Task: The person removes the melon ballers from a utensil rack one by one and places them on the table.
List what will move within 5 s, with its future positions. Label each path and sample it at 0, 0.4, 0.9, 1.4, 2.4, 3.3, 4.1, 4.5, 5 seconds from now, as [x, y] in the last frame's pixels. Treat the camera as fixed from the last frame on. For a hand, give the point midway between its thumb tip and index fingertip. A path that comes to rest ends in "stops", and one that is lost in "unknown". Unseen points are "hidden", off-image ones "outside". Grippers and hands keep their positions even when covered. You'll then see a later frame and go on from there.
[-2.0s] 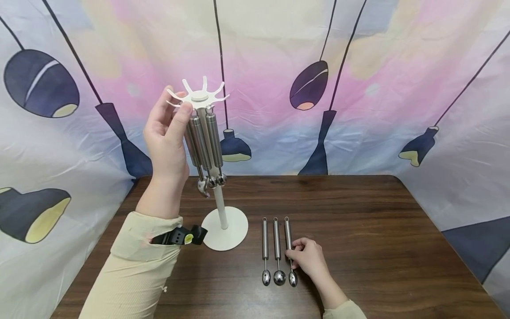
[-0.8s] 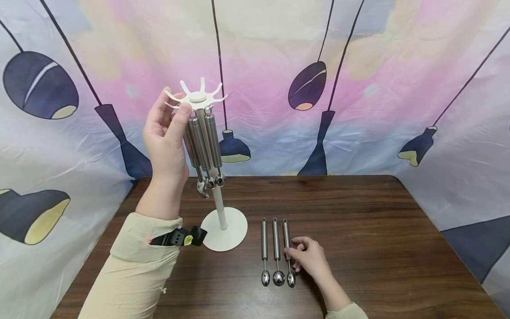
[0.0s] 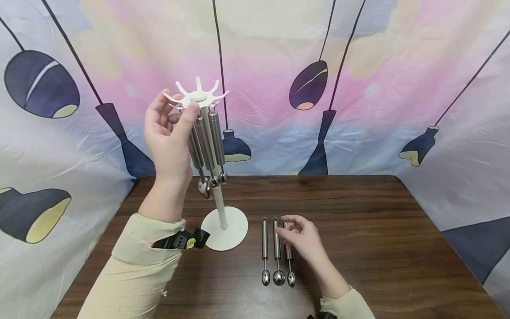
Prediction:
small oval steel melon baller: [218, 147] [218, 147] [218, 147] [218, 147] [217, 147] [226, 144] [250, 148] [257, 160] [269, 174]
left hand: [174, 98] [175, 98] [175, 98] [164, 96] [164, 95] [166, 97] [170, 100] [171, 102] [176, 104]
right hand: [272, 225] [265, 215] [254, 196] [241, 178] [211, 154] [217, 152] [239, 159] [247, 171] [259, 182]

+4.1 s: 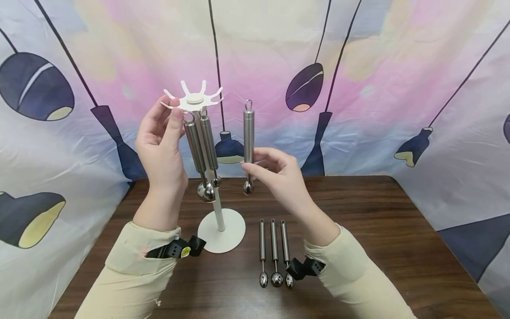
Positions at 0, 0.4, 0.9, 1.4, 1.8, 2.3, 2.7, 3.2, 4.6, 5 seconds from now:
small oval steel melon baller: [249, 149] [255, 161] [268, 175] [276, 190] [280, 196] [285, 204] [290, 209] [298, 215] [303, 237] [302, 240]
left hand: [167, 102] [168, 104] [173, 106] [175, 107] [176, 108] [168, 106] [155, 101] [155, 98] [167, 91] [165, 93]
right hand: [237, 160] [245, 172] [257, 184] [266, 198] [271, 203] [276, 210] [282, 215] [290, 221] [296, 240] [296, 242]

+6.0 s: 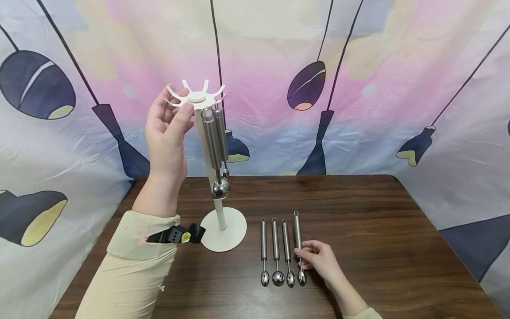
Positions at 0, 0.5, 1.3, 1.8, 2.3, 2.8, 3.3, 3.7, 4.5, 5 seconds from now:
small oval steel melon baller: [300, 248] [297, 249] [298, 252] [298, 255] [299, 260] stops
right hand: [292, 248] [289, 251] [291, 250] [290, 249] [290, 236] [278, 215] [269, 199] [256, 182] [221, 149] [211, 148]

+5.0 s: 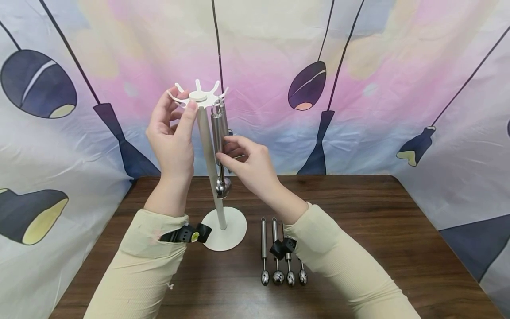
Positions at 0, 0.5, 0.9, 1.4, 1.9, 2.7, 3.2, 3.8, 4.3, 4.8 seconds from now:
large steel melon baller: [220, 152] [225, 153] [230, 151] [241, 156] [259, 173] [279, 196] [289, 207] [301, 221] [309, 230] [315, 243]
right hand: [212, 147] [216, 149] [222, 146] [232, 152] [251, 168] [272, 189] [283, 199] [294, 211] [303, 220] [308, 230]

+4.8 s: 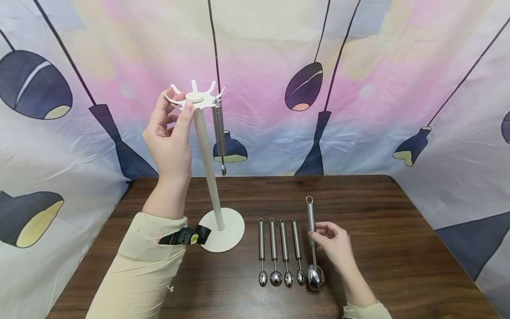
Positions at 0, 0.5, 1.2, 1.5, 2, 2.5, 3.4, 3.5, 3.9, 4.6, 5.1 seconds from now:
large steel melon baller: [312, 243] [314, 248] [312, 250] [311, 250] [310, 251] [311, 252] [315, 265] stops
right hand: [306, 230] [307, 235] [305, 237] [304, 238] [304, 239] [305, 238] [296, 211] [292, 207] [281, 196] [256, 166] [231, 145]

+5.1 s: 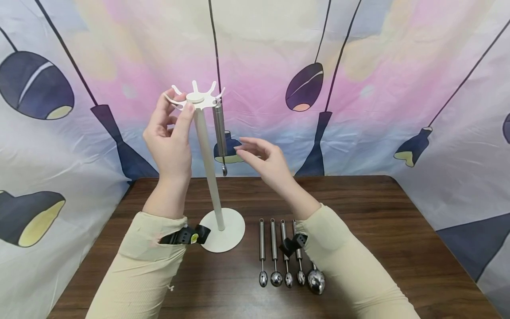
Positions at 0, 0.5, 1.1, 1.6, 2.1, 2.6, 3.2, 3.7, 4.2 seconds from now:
steel melon baller with tiny scoop: [221, 138] [221, 138] [225, 139] [228, 135] [234, 132] [253, 134] [275, 164] [287, 184] [301, 196]
right hand: [232, 145] [214, 139] [216, 139] [220, 134] [225, 131] [245, 135] [267, 162] [280, 184] [295, 195]

